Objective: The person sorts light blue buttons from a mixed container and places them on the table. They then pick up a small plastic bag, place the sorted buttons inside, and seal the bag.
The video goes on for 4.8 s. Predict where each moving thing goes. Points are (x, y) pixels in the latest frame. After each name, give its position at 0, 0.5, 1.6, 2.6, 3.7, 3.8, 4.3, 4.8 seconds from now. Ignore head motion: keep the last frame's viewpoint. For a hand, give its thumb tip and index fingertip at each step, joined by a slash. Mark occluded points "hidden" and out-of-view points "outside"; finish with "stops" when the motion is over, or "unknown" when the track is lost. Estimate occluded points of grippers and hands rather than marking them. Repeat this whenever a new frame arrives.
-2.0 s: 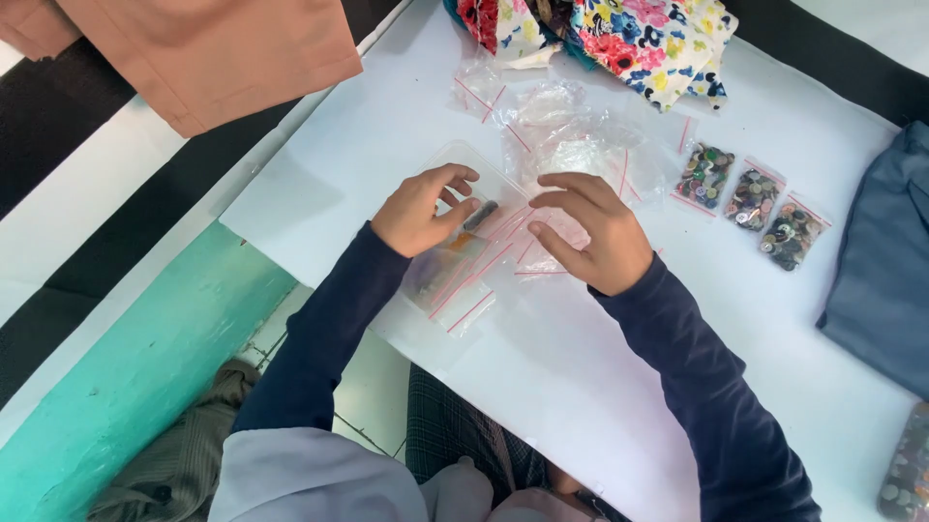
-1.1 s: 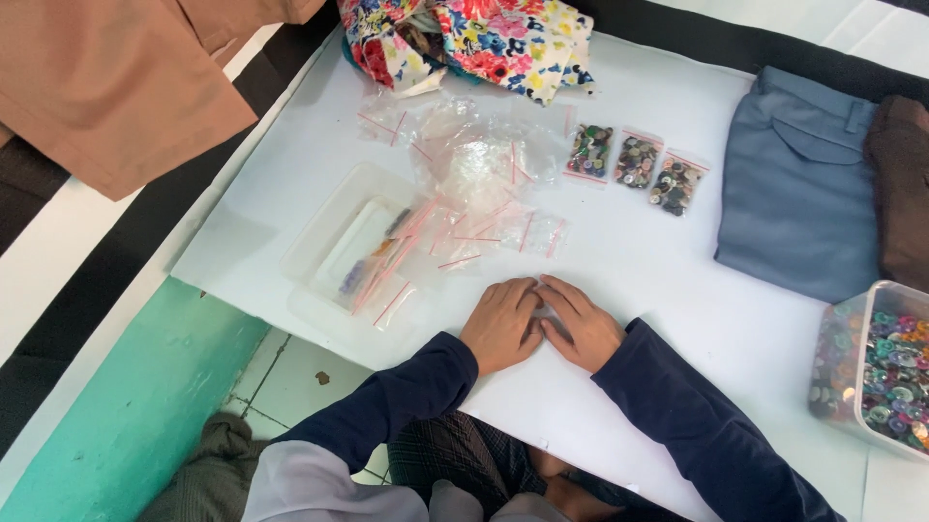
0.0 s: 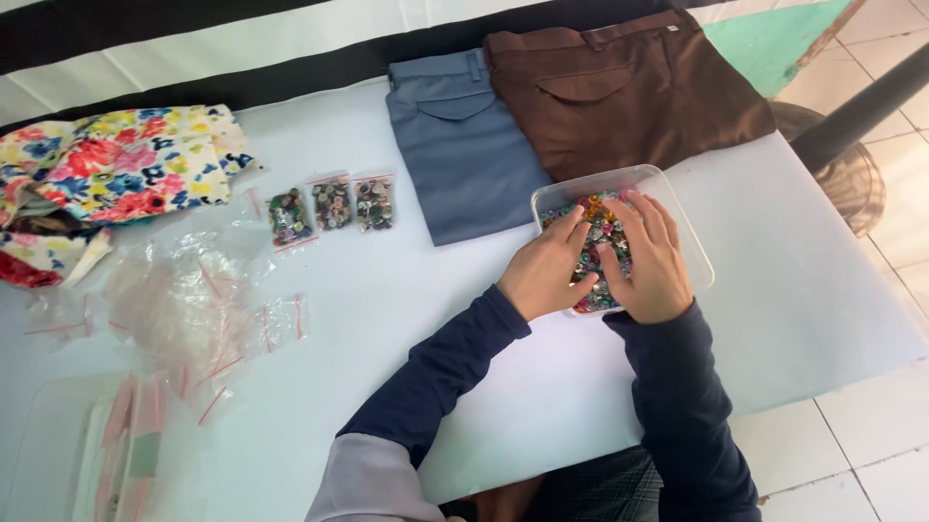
left hand: (592, 275)/(586, 223) (590, 270)/(592, 235) (609, 255)/(619, 228) (588, 254)/(597, 236) (605, 256)/(611, 238) (608, 243)/(616, 220) (621, 238)/(631, 224) (523, 270)/(526, 262)
right hand: (605, 245)/(606, 201) (597, 280)/(599, 221) (633, 223)/(630, 197) (627, 255)/(617, 232) (639, 246)/(626, 227) (640, 241)/(629, 219) (628, 227)/(629, 205) (525, 345)/(530, 339)

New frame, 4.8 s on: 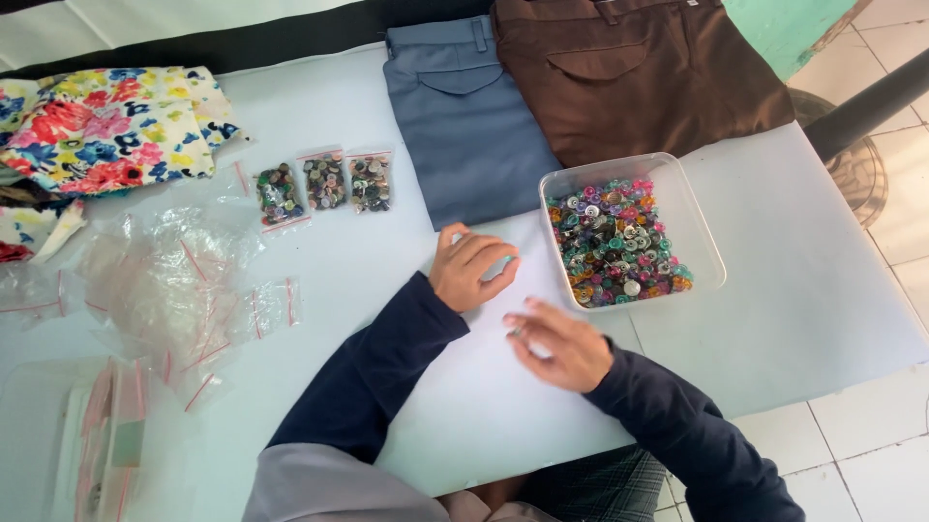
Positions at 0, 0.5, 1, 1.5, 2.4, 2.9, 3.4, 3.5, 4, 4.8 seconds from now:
light blue button: (515, 260) (446, 289) (440, 287) (445, 285) stops
light blue button: (512, 334) (463, 289) (470, 281) (477, 278) (484, 274) stops
left hand: (515, 259)/(518, 251) (451, 294)/(449, 285) (449, 294)/(446, 283) (450, 290)/(450, 281) (454, 295)/(449, 274) (506, 287)/(506, 261) (573, 266)/(574, 242) (572, 260)/(571, 246) (587, 245)/(588, 235) (580, 229)/(589, 209)
right hand: (513, 339)/(519, 332) (466, 294)/(465, 286) (470, 287)/(466, 276) (475, 282)/(471, 273) (474, 286)/(472, 266) (558, 257)/(556, 239) (587, 270)/(589, 238) (588, 267)/(586, 241) (608, 245)/(602, 227) (612, 234)/(604, 224)

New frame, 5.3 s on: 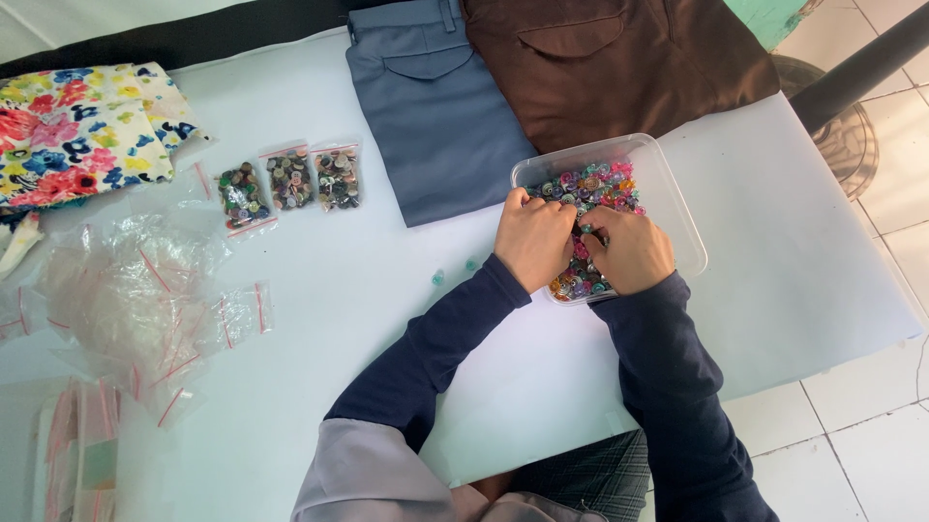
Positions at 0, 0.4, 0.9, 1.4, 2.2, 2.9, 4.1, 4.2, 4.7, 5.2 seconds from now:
light blue button: hidden hidden (514, 237) hidden hidden hidden (370, 304) stops
light blue button: (595, 209) (591, 210) (558, 205) (490, 243) (408, 288) (396, 296) stops
left hand: (568, 239)/(565, 227) (574, 232)/(588, 199) (516, 242)/(508, 242) (403, 291)/(403, 286) (379, 293)/(387, 284) (364, 319)/(360, 315) (372, 310)/(373, 296) (372, 310)/(373, 296) (371, 311)/(373, 295) (389, 298)/(393, 290)
right hand: (588, 240)/(583, 224) (588, 221)/(588, 208) (586, 218)/(570, 198) (451, 332)/(436, 326) (410, 293)/(402, 283) (395, 300)/(390, 291) (424, 291)/(422, 271) (437, 289)/(435, 269) (449, 282)/(446, 271) (430, 315)/(425, 309)

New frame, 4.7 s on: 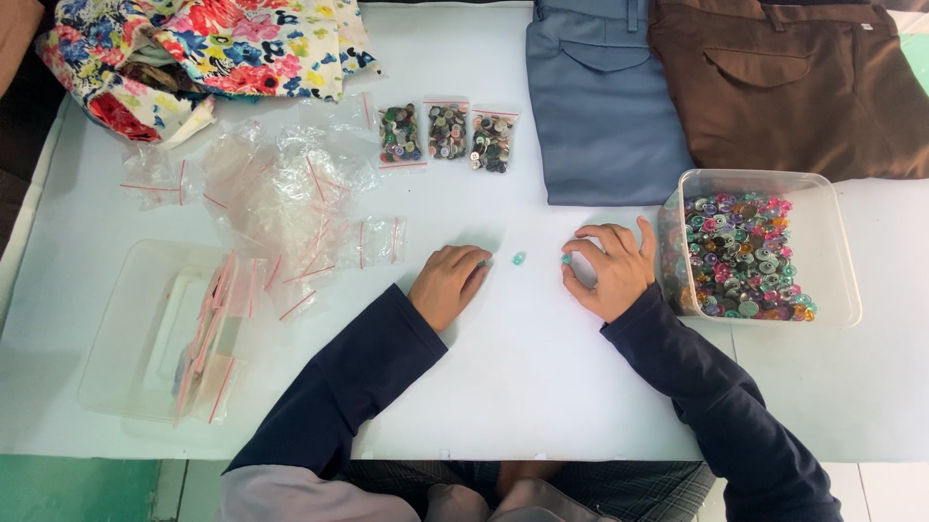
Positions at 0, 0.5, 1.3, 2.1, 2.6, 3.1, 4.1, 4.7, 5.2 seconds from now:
light blue button: hidden hidden hidden hidden hidden hidden (692, 269) (614, 278) (563, 283)
light blue button: hidden hidden hidden hidden hidden hidden (817, 242) (685, 267) (609, 282)
left hand: (485, 271)/(490, 257) (531, 260)/(542, 253) (687, 282)/(702, 251) (712, 253)/(749, 215) (681, 274)/(689, 274) (690, 257)/(703, 257) (702, 276)/(711, 263) (565, 304)/(569, 294) (560, 291)/(567, 264)
right hand: (568, 265)/(569, 253) (578, 285)/(574, 278) (701, 308)/(716, 247) (758, 256)/(768, 226) (718, 293)/(714, 281) (704, 290)/(708, 271) (822, 242)/(826, 231) (618, 305)/(604, 300) (612, 288)/(605, 270)

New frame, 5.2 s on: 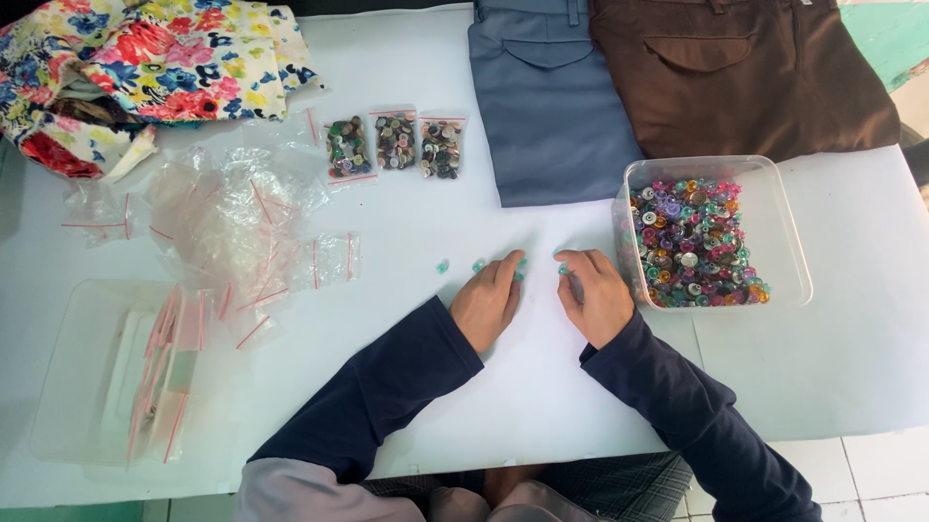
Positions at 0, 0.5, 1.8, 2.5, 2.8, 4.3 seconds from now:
left hand: (516, 283)/(519, 256) (518, 278)/(523, 255) (569, 262)/(580, 218) (661, 264)/(653, 255) (658, 257)/(654, 249) (661, 257)/(658, 260)
right hand: (566, 275)/(557, 258) (564, 273)/(552, 254) (605, 302)/(623, 302) (653, 304)/(675, 241) (661, 284)/(677, 251) (680, 284)/(683, 268)

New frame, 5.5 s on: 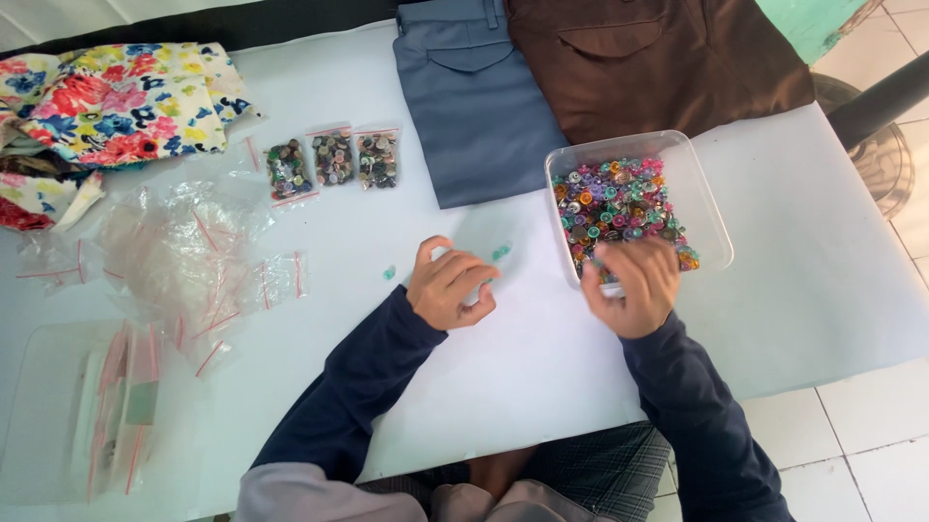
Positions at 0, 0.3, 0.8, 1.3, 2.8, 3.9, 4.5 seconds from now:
left hand: (488, 281)/(498, 274) (420, 313)/(428, 305) (401, 302)/(397, 293) (394, 297)/(397, 287) (402, 296)/(404, 280) (448, 285)/(450, 263) (597, 274)/(613, 193)
right hand: (589, 263)/(596, 247) (481, 334)/(480, 336) (421, 293)/(424, 284) (415, 287)/(411, 271) (455, 272)/(453, 267) (528, 267)/(528, 248) (600, 294)/(608, 205)

